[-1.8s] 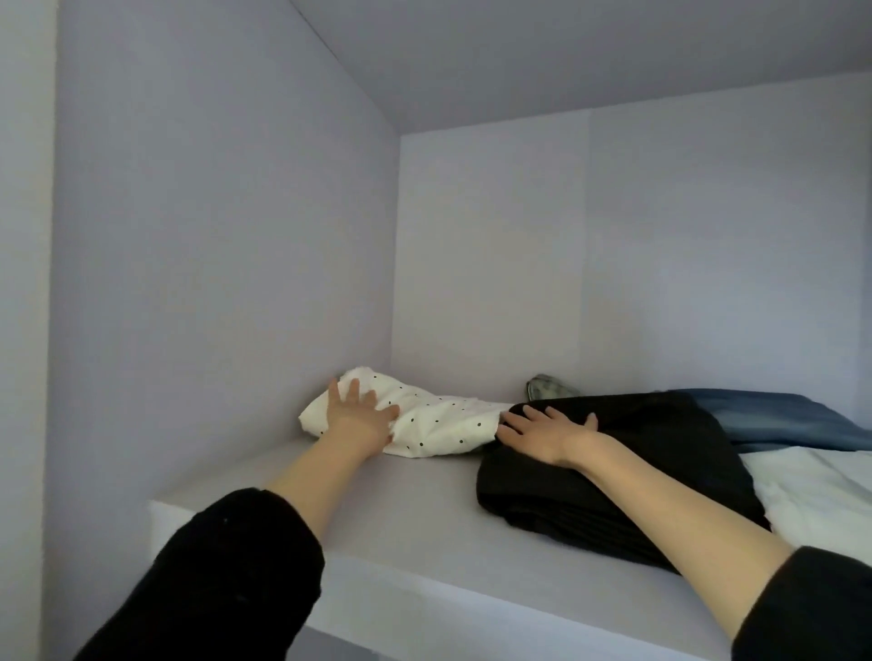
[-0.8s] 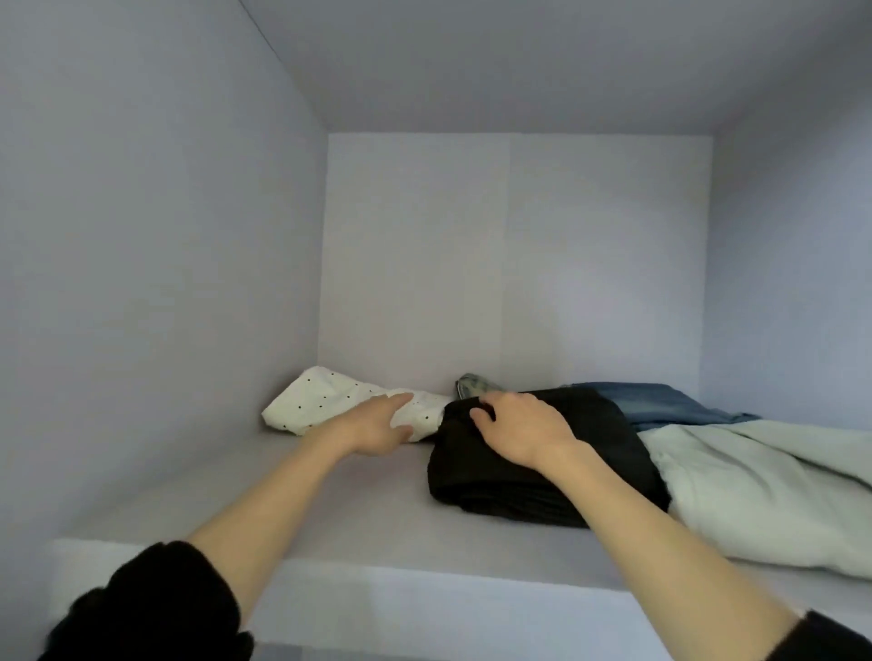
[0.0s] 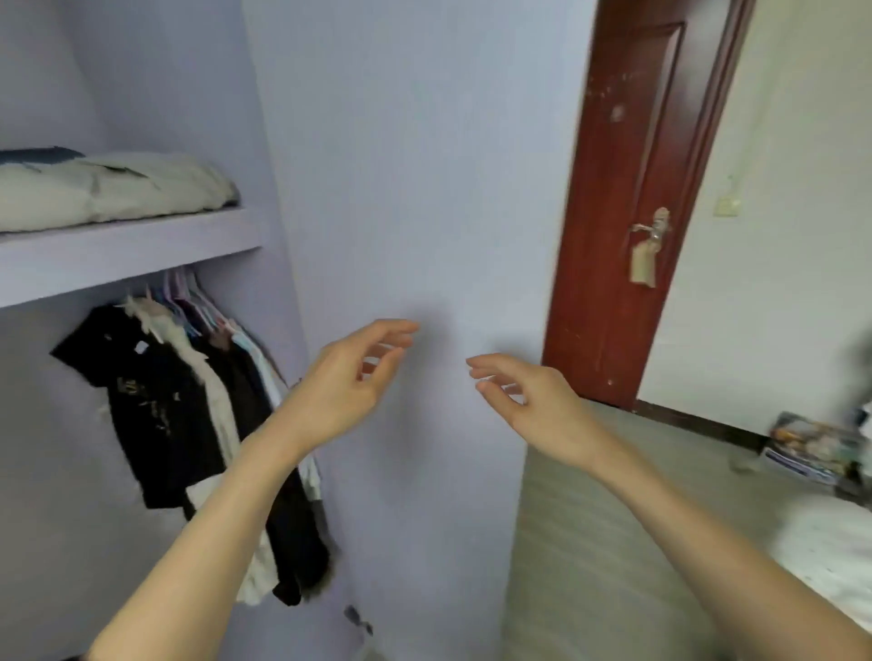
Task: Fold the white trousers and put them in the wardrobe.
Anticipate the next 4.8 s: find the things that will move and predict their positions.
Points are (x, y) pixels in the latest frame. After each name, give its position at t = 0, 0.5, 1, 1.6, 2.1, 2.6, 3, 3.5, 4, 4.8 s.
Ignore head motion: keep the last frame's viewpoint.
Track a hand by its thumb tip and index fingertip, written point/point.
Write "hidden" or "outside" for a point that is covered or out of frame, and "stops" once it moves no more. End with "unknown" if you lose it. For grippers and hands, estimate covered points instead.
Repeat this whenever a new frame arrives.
left hand: (398, 349)/(420, 328) outside outside outside outside outside outside outside outside outside
right hand: (474, 382)/(457, 361) outside outside outside outside outside outside unknown

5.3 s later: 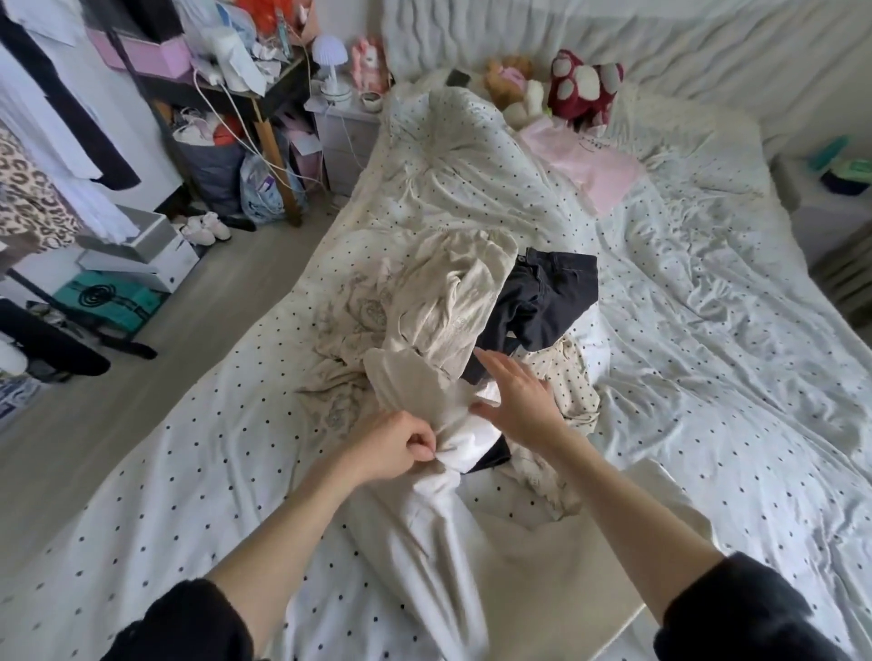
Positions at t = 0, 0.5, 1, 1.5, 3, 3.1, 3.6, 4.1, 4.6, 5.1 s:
plain white trousers: (456, 525) (485, 534) (503, 547) (469, 546) outside outside outside outside outside outside
left hand: (432, 450)/(434, 455) (410, 484)/(439, 406) (420, 517)/(403, 475) (406, 495)/(395, 530) outside outside outside outside outside outside
right hand: (469, 404)/(474, 353) (538, 533)/(533, 527) (620, 560)/(617, 546) (514, 475)/(548, 456) outside outside outside outside outside outside

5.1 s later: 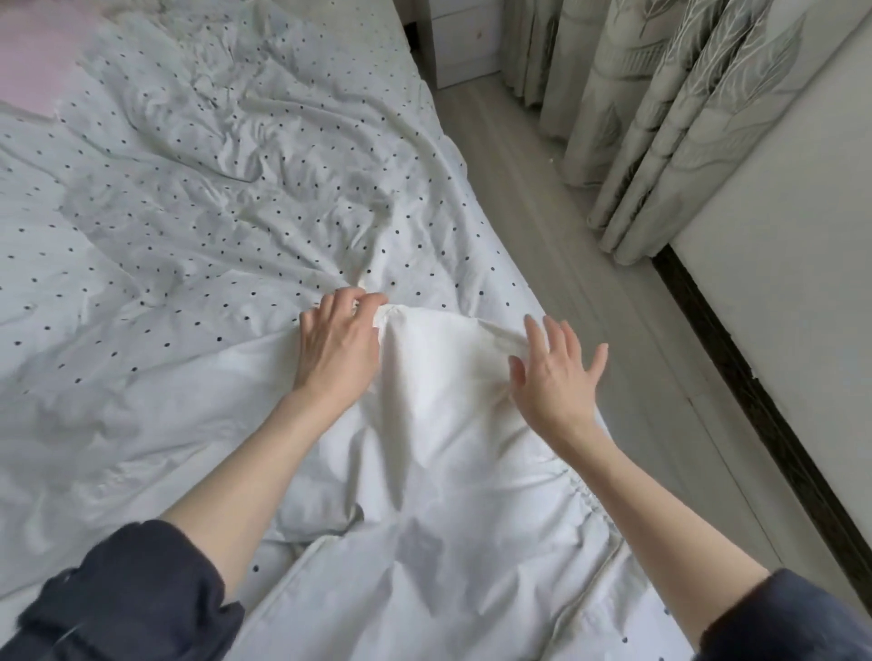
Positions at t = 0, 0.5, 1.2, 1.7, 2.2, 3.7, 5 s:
plain white trousers: (354, 470) (288, 486) (119, 568) outside outside outside outside
left hand: (365, 332)/(377, 298) (146, 631)/(172, 611) outside outside outside outside outside
right hand: (516, 356)/(530, 316) outside/(340, 577) outside outside outside outside outside

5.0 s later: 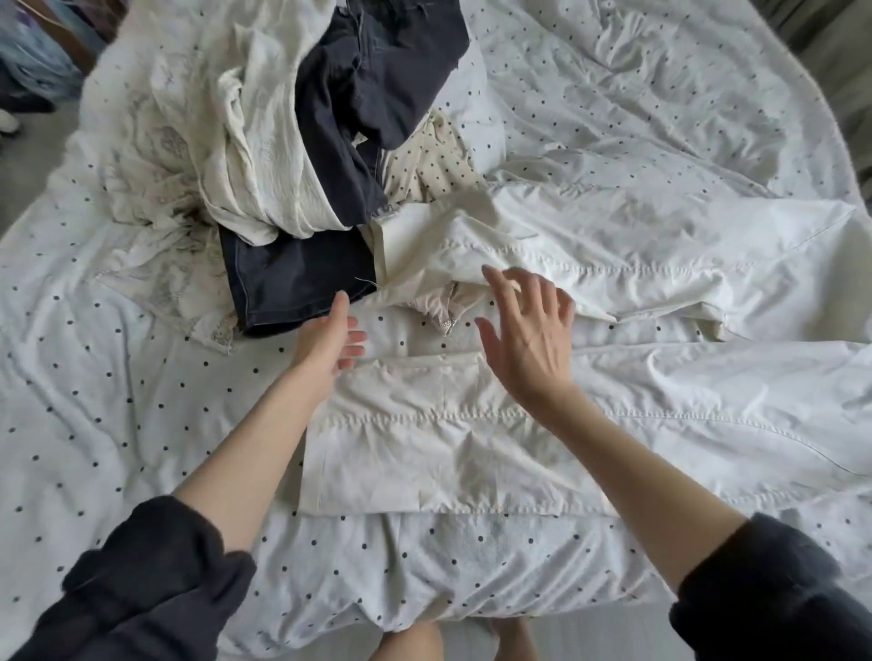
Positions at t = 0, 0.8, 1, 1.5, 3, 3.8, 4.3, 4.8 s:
plain white trousers: (627, 361) (622, 314) (615, 326) (618, 331) (684, 360) (840, 341) (726, 291) (712, 284)
left hand: (347, 294)/(361, 326) (328, 190)/(302, 205) (300, 308)/(299, 305) (311, 262)/(310, 267) (723, 483)/(758, 442) (808, 374)/(799, 369) (711, 214)/(699, 228) (666, 216)/(653, 216)
right hand: (481, 321)/(492, 271) (474, 289)/(463, 227) (463, 324)/(433, 293) (448, 327)/(430, 294) outside outside outside (858, 263)/(852, 256)

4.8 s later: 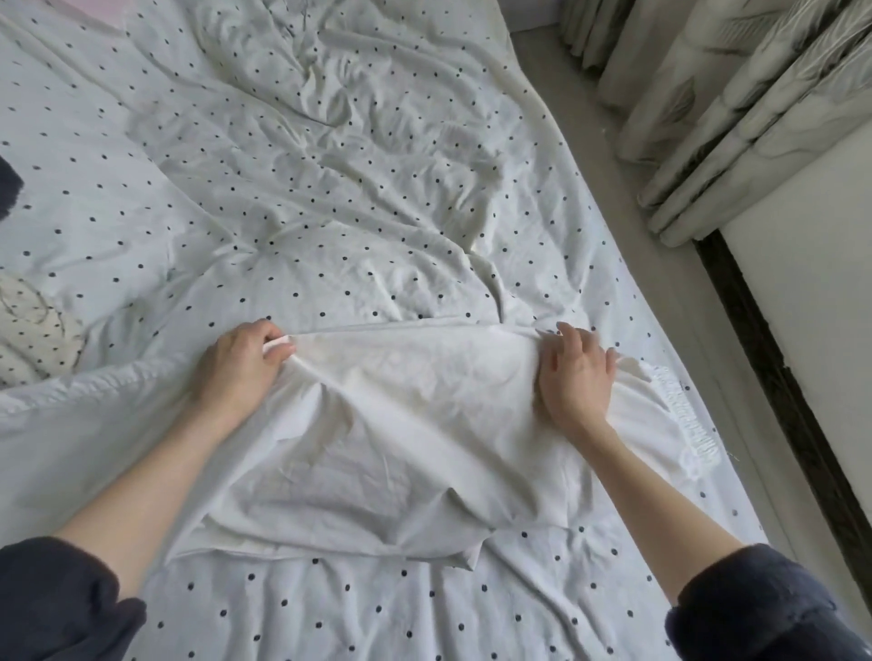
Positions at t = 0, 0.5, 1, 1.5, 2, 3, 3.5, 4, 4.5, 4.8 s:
plain white trousers: (320, 436) (331, 442) (303, 451) (326, 446) (404, 434) (464, 430) (395, 441) (318, 485) (259, 456) (244, 455)
left hand: (285, 344)/(276, 344) (354, 439)/(354, 397) (333, 442)/(314, 398) (524, 510)/(517, 451) (557, 527)/(598, 445) (614, 471)/(586, 435) (358, 510)/(337, 461) (131, 604)/(106, 604) outside outside
right hand: (554, 342)/(561, 326) (440, 397)/(443, 353) (443, 411)/(450, 364) (663, 424)/(666, 390) (669, 433)/(659, 438) (698, 402)/(705, 381) (466, 444)/(486, 396) (235, 486)/(238, 442) (151, 374)/(169, 333) (75, 459)/(84, 396)

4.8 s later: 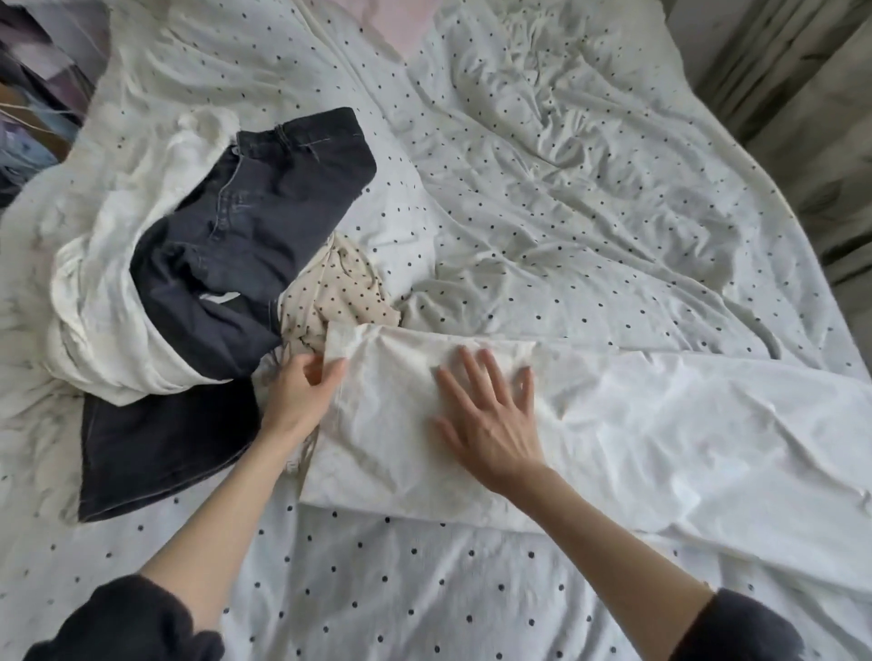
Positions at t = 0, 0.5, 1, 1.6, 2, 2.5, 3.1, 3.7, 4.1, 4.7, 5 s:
plain white trousers: (606, 436) (559, 426) (572, 434) (728, 459) (732, 462) (681, 447) (763, 467) (827, 472) (800, 468) (809, 472) (822, 473)
left hand: (344, 357)/(326, 365) (329, 412)/(319, 421) (327, 413)/(325, 423) (616, 468)/(609, 437) (518, 471)/(514, 422) (496, 473)/(488, 424) (534, 406)/(548, 384) (674, 471)/(670, 420) (632, 482)/(621, 435) (621, 450)/(598, 399) (622, 440)/(642, 442)
right hand: (437, 414)/(440, 359) (360, 397)/(363, 352) (401, 446)/(401, 406) (663, 394)/(631, 390) (551, 401)/(539, 365) (523, 417)/(523, 370) (598, 445)/(576, 420) (752, 445)/(751, 410) (662, 446)/(662, 402) (683, 490)/(673, 454) (714, 475)/(708, 431)

